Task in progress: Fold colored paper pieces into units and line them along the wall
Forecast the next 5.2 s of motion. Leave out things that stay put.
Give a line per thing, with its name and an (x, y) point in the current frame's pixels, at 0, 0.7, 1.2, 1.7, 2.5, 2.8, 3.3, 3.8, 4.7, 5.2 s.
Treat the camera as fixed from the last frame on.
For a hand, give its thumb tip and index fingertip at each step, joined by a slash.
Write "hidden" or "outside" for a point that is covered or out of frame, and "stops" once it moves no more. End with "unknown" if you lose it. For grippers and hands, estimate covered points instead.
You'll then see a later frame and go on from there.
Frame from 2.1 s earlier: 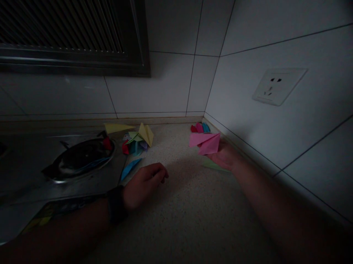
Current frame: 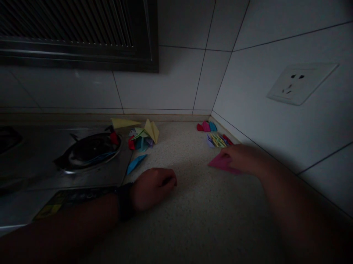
pink paper airplane: (222, 163) (233, 159) stops
blue folded paper boat: (136, 164) (136, 164) (136, 164) (148, 167) (173, 175) (168, 167) (168, 165) (174, 168) (176, 160) (171, 165)
left hand: (173, 181)/(175, 187) (174, 190)/(171, 190) (143, 161)/(139, 155) unknown
right hand: (228, 161)/(222, 159) (199, 160)/(195, 161) (199, 161)/(194, 162) (196, 161)/(192, 161) (181, 176)/(180, 174) (184, 169)/(183, 168) (183, 171)/(182, 165) (177, 177)/(177, 169) (179, 162)/(179, 164) (177, 167)/(176, 168)

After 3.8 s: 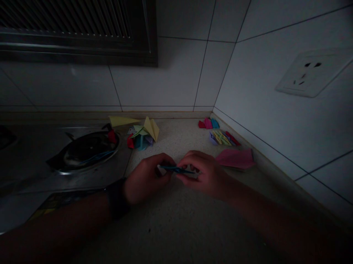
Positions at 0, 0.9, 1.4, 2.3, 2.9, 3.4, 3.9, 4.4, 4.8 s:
blue folded paper boat: (176, 169) (179, 160) (173, 165) (174, 167) (173, 172) (172, 174) (168, 171) (166, 169) (166, 168)
left hand: (171, 173)/(176, 168) (169, 169)/(172, 161) (171, 170)/(173, 166) (173, 175)/(175, 173) (174, 178)/(176, 172) (174, 182)/(178, 181) (172, 178)/(174, 177) (172, 178)/(171, 180) (172, 177)/(170, 182)
right hand: (180, 177)/(179, 169) (181, 161)/(181, 163) (179, 166)/(178, 168) (178, 168)/(179, 172) (177, 172)/(180, 176) (177, 176)/(180, 178) (178, 181)/(176, 173) (175, 180)/(174, 173) (174, 179)/(173, 172)

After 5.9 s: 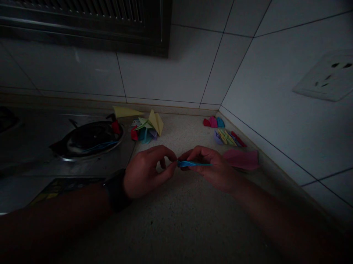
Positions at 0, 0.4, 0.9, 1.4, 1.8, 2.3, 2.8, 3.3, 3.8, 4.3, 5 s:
blue folded paper boat: (191, 164) (188, 169) (189, 172) (188, 174) (190, 173) (185, 164) (183, 165) (178, 169) (178, 172) (182, 163) (182, 167)
left hand: (174, 165)/(176, 162) (173, 165)/(175, 164) (172, 166)/(174, 165) (172, 168)/(174, 169) (172, 168)/(174, 168) (172, 163)/(173, 161) (174, 166)/(177, 165) (171, 166)/(172, 168) (173, 168)/(171, 172) (176, 168)/(178, 165) (178, 171)/(179, 171)
right hand: (188, 168)/(189, 162) (187, 170)/(187, 167) (186, 177)/(180, 167) (186, 176)/(179, 171) (187, 174)/(179, 170) (190, 166)/(185, 163) (189, 168)/(185, 164) (185, 172)/(182, 172) (184, 174)/(181, 176) (189, 165)/(188, 164) (187, 170)/(187, 170)

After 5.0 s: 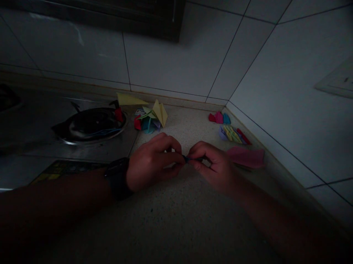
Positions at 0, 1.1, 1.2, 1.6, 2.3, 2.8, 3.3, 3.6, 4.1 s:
blue folded paper boat: (186, 159) (189, 151) (189, 150) (188, 150) (186, 144) (186, 147) (213, 126) (220, 131) (221, 133)
left hand: (182, 163)/(183, 163) (173, 157)/(175, 155) (173, 156)/(175, 154) (171, 151)/(174, 149) (174, 146)/(176, 143) (172, 142)/(173, 139) (173, 151)/(175, 145) (175, 156)/(176, 153) (176, 162)/(178, 152)
right hand: (191, 162)/(192, 162) (200, 152)/(198, 149) (201, 151)/(199, 148) (202, 152)/(199, 149) (202, 153)/(200, 150) (201, 156)/(200, 155) (220, 135)/(221, 138) (226, 137)/(228, 141) (224, 138)/(229, 142)

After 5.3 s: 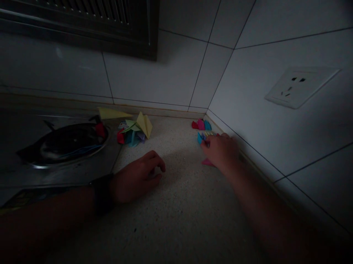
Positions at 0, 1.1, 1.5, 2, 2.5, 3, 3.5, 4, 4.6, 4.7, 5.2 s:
red folded paper piece: (121, 138) (121, 139) (123, 139) (108, 120) (169, 142) (168, 151) (170, 152) (170, 156) stops
left hand: (160, 176)/(164, 173) (121, 139)/(125, 138) (122, 137)/(121, 138) (112, 115)/(111, 119) (156, 133)/(160, 138) (160, 143)/(162, 148) (163, 150)/(163, 146) (163, 158)/(165, 157) (168, 163)/(168, 162) stops
right hand: (202, 142)/(206, 146) (174, 165)/(173, 166) (174, 166)/(173, 167) (174, 166)/(173, 167) (182, 147)/(178, 145) (174, 157)/(174, 152) (176, 158)/(175, 154) (175, 161)/(174, 158) stops

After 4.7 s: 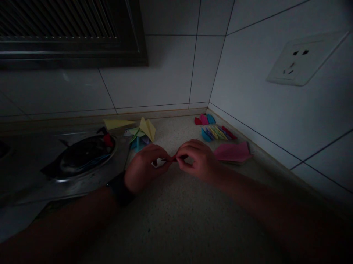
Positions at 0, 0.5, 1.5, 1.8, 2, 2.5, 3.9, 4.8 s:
left hand: (172, 162)/(172, 162) (171, 161)/(172, 161) (168, 156)/(168, 154) (167, 155)/(168, 154) (166, 156)/(168, 156) (166, 156)/(167, 155) (171, 162)/(172, 162) (169, 160)/(171, 159)
right hand: (180, 159)/(177, 160) (179, 158)/(176, 159) (179, 159)/(177, 155) (179, 157)/(176, 155) (178, 157)/(175, 155) (177, 159)/(175, 152) (181, 162)/(177, 153) (177, 158)/(176, 156)

